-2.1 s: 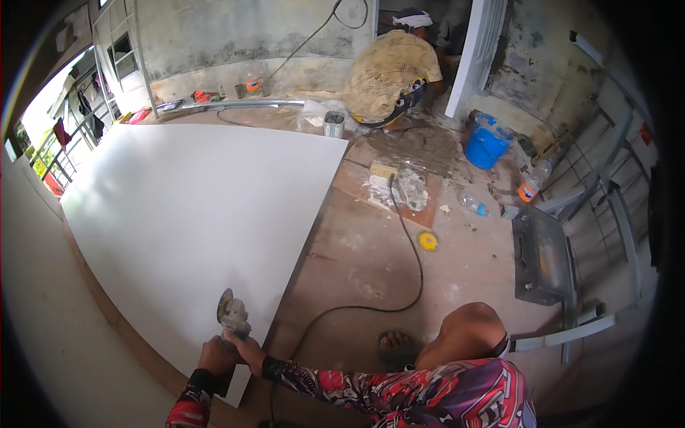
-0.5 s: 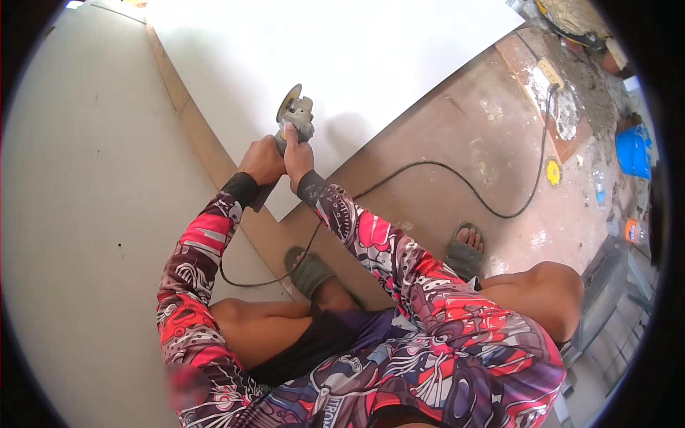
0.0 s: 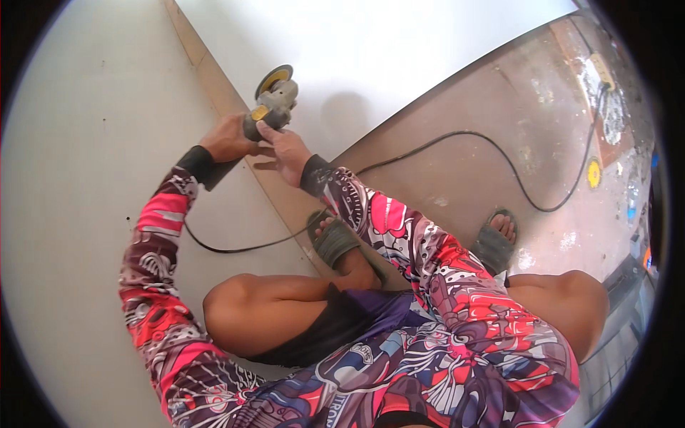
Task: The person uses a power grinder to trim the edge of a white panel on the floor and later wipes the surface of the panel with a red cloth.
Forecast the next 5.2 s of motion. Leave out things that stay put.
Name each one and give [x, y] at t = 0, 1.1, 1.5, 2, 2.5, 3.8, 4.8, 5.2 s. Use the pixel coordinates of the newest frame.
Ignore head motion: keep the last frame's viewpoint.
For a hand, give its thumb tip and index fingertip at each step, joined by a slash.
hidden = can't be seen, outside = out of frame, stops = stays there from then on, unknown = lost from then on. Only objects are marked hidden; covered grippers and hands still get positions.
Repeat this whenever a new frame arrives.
grey corded angle grinder: [269, 110] [249, 161] [253, 160] [257, 158] [260, 157] [303, 96] [351, 66] [358, 68]
left hand: [262, 146]/[254, 132] [234, 192]/[220, 176] [239, 191]/[223, 174] [243, 188]/[227, 173] [245, 187]/[231, 171] [285, 138]/[275, 128] [329, 112]/[316, 91] [334, 115]/[323, 92]
right hand: [260, 122]/[255, 129] [232, 165]/[218, 186] [236, 164]/[219, 185] [240, 161]/[223, 182] [242, 160]/[224, 182] [292, 101]/[266, 111] [317, 80]/[325, 74] [325, 81]/[331, 72]

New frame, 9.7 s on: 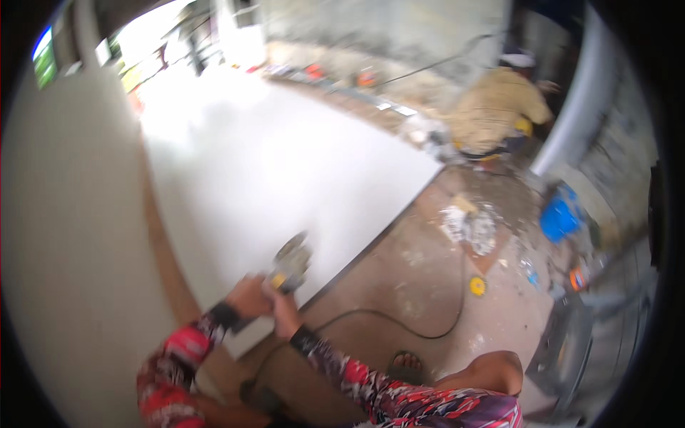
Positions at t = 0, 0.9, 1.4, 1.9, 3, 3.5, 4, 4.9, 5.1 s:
grey corded angle grinder: [287, 270] [281, 257] [304, 286] [317, 320] [305, 331] [320, 330] [309, 341] [313, 341] [317, 342]
left hand: [271, 304]/[264, 290] [280, 293]/[274, 286] [298, 316]/[288, 307] [302, 341]/[293, 326] [284, 345]/[282, 328] [286, 345]/[286, 329] [282, 351]/[283, 335] [282, 354]/[286, 339] [285, 352]/[292, 338]
right hand: [265, 282]/[264, 277] [269, 284]/[284, 287] [376, 175]/[388, 170] [443, 228]/[446, 230] [427, 229]/[432, 230] [431, 226]/[432, 227] [432, 229]/[423, 207] [428, 229]/[424, 221] [432, 229]/[427, 221]

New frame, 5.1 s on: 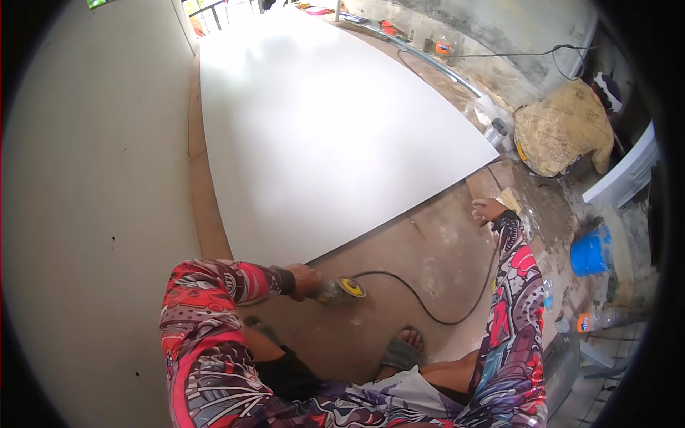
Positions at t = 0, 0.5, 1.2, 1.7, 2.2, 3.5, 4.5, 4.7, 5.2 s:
left hand: [302, 294]/[312, 281] [298, 301]/[308, 286] [297, 305]/[308, 288] [298, 303]/[309, 286] [295, 305]/[304, 287] [296, 302]/[307, 285] [317, 298]/[326, 280] [301, 302]/[312, 282] [298, 301]/[310, 282]
right hand: [473, 213]/[471, 204] [464, 213]/[462, 204] [466, 216]/[465, 207] [466, 216]/[465, 207] [461, 214]/[461, 206] [464, 216]/[465, 207] [489, 212]/[479, 207] [468, 213]/[462, 206] [464, 212]/[460, 205]

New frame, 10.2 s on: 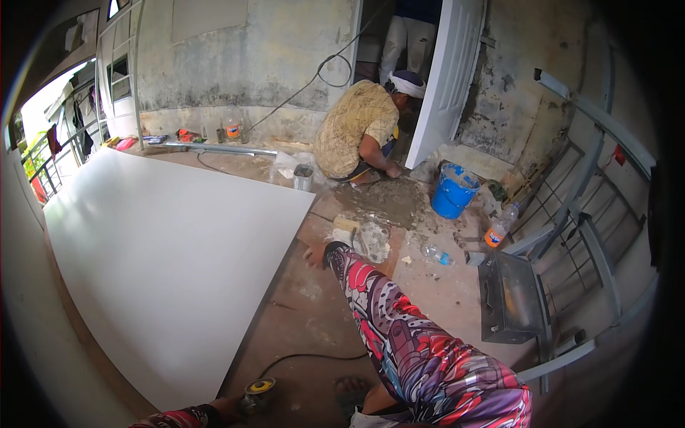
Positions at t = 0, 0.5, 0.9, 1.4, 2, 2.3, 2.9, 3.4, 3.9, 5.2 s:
grey corded angle grinder: [254, 398] [253, 397] [253, 397] [253, 397] [260, 391] [258, 397] [260, 394] [260, 395] [261, 395] [272, 386]
left hand: [253, 421]/[249, 404] [246, 420]/[241, 404] [244, 416]/[243, 402] [246, 416]/[242, 404] [248, 414]/[247, 400] [248, 420]/[244, 399] [250, 419]/[245, 398] [248, 420]/[244, 400] [250, 420]/[244, 400] [271, 409]/[261, 392]
right hand: [310, 266]/[308, 258] [311, 266]/[308, 257] [310, 267]/[307, 258] [309, 267]/[307, 258] [323, 250]/[317, 256] [314, 265]/[310, 259] [316, 261]/[312, 255] [314, 262]/[309, 256] [318, 261]/[315, 253] [314, 257]/[311, 251]

